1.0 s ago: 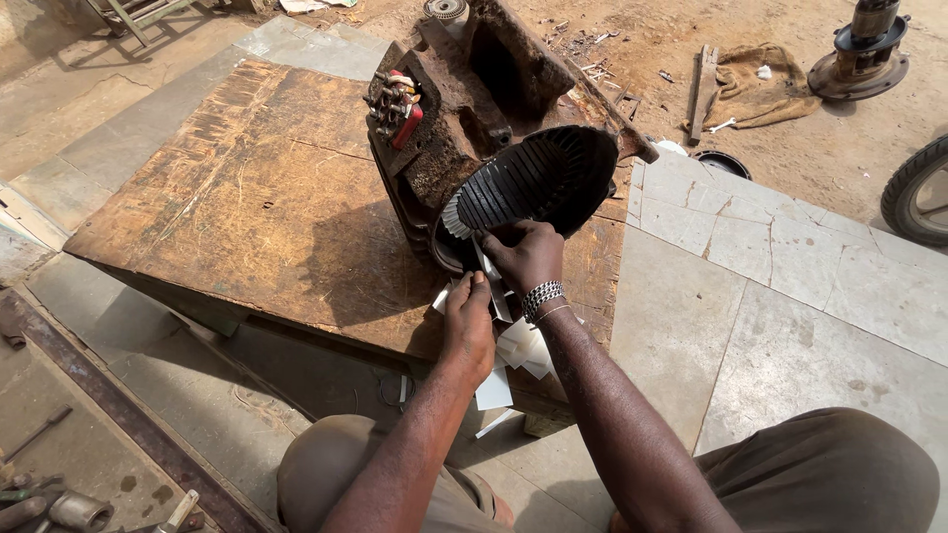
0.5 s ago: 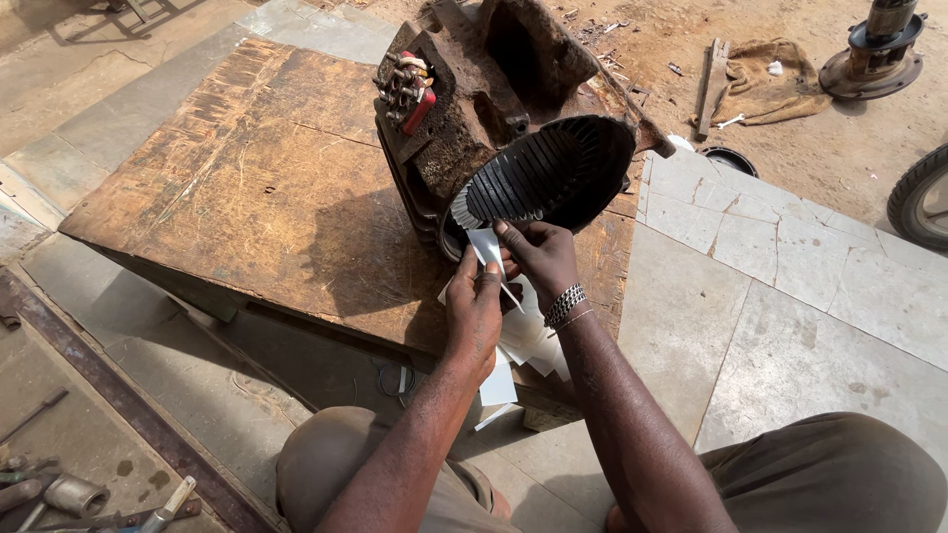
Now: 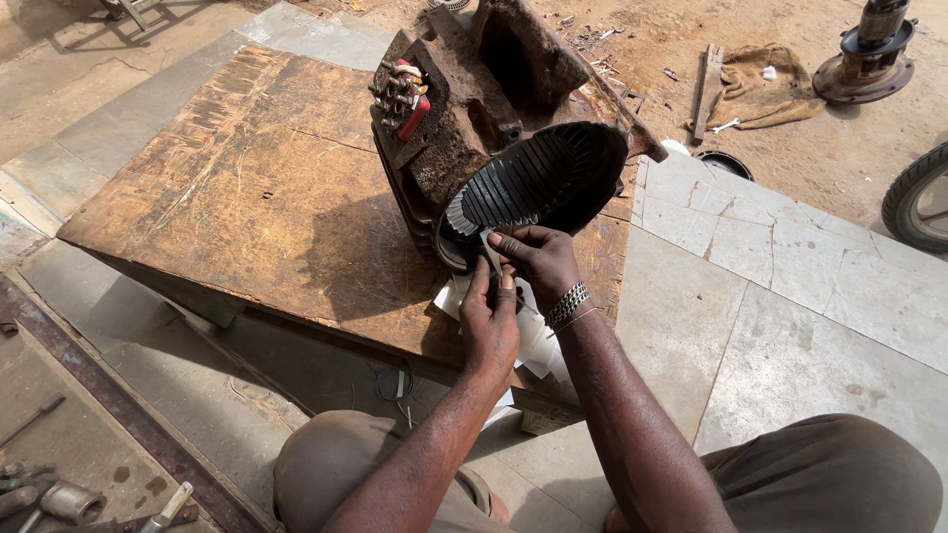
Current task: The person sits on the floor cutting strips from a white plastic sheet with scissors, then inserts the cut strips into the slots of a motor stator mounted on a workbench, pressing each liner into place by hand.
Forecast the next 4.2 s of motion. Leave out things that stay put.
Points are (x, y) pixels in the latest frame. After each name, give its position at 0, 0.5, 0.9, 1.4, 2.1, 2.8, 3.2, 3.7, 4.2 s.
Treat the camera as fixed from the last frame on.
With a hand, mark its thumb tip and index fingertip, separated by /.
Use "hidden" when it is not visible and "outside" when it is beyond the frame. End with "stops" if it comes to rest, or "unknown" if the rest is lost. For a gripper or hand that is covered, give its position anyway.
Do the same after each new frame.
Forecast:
white plastic liner strip: (492, 255) (482, 252) (490, 243) (482, 234) (485, 235) (480, 237) (476, 241) stops
left hand: (505, 282)/(493, 258) (486, 273)/(476, 250) (483, 247)/(486, 237) (452, 240)/(475, 238) (471, 247)/(490, 251) (459, 266)/(405, 235) (451, 270)/(419, 268) (449, 274)/(421, 286) (447, 273)/(397, 230)
right hand: (493, 239)/(495, 238) (485, 230)/(494, 227) (502, 257)/(508, 250) (486, 240)/(495, 243) (482, 252)/(501, 254) (476, 313)/(483, 248) (464, 333)/(476, 255) (464, 336)/(479, 255) (457, 334)/(473, 250)

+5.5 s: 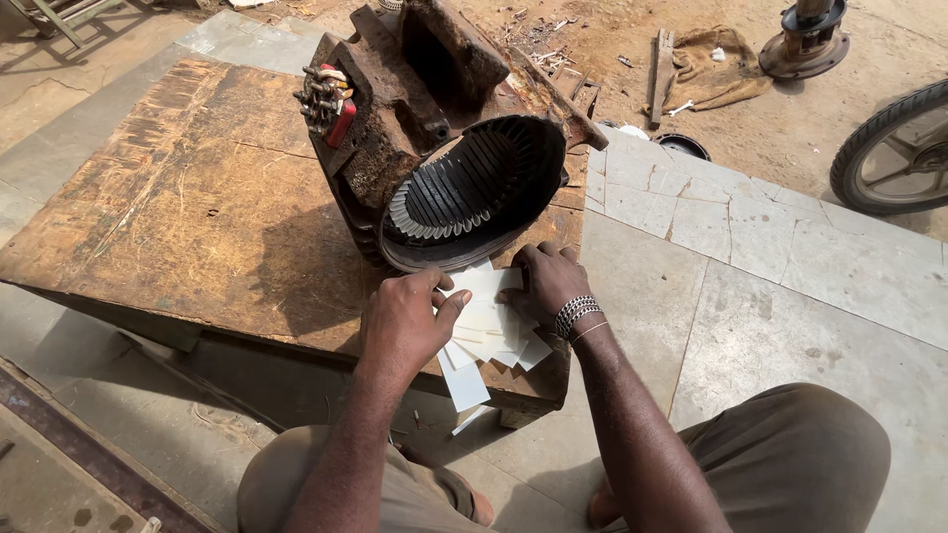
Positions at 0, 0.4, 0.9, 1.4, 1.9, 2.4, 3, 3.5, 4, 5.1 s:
white plastic liner strip: (496, 281) (553, 269) (540, 331) (527, 308) (522, 224) (521, 222) (519, 219) (515, 214) (514, 211) hidden
left hand: (462, 296)/(443, 294) (464, 262)/(466, 244) (494, 318)/(506, 309) (506, 297)/(516, 290) (520, 251)/(528, 241) (527, 234)/(540, 220) (488, 208)/(529, 201) (479, 217)/(528, 207) (486, 219)/(527, 213) (494, 219)/(518, 207)
right hand: (511, 298)/(525, 261) (552, 235)/(559, 210) (527, 335)/(500, 294) (524, 311)/(517, 275) (511, 214)/(516, 200) (508, 207)/(513, 199) (518, 249)/(540, 228) (517, 233)/(534, 225) (518, 238)/(525, 225) (537, 254)/(524, 219)

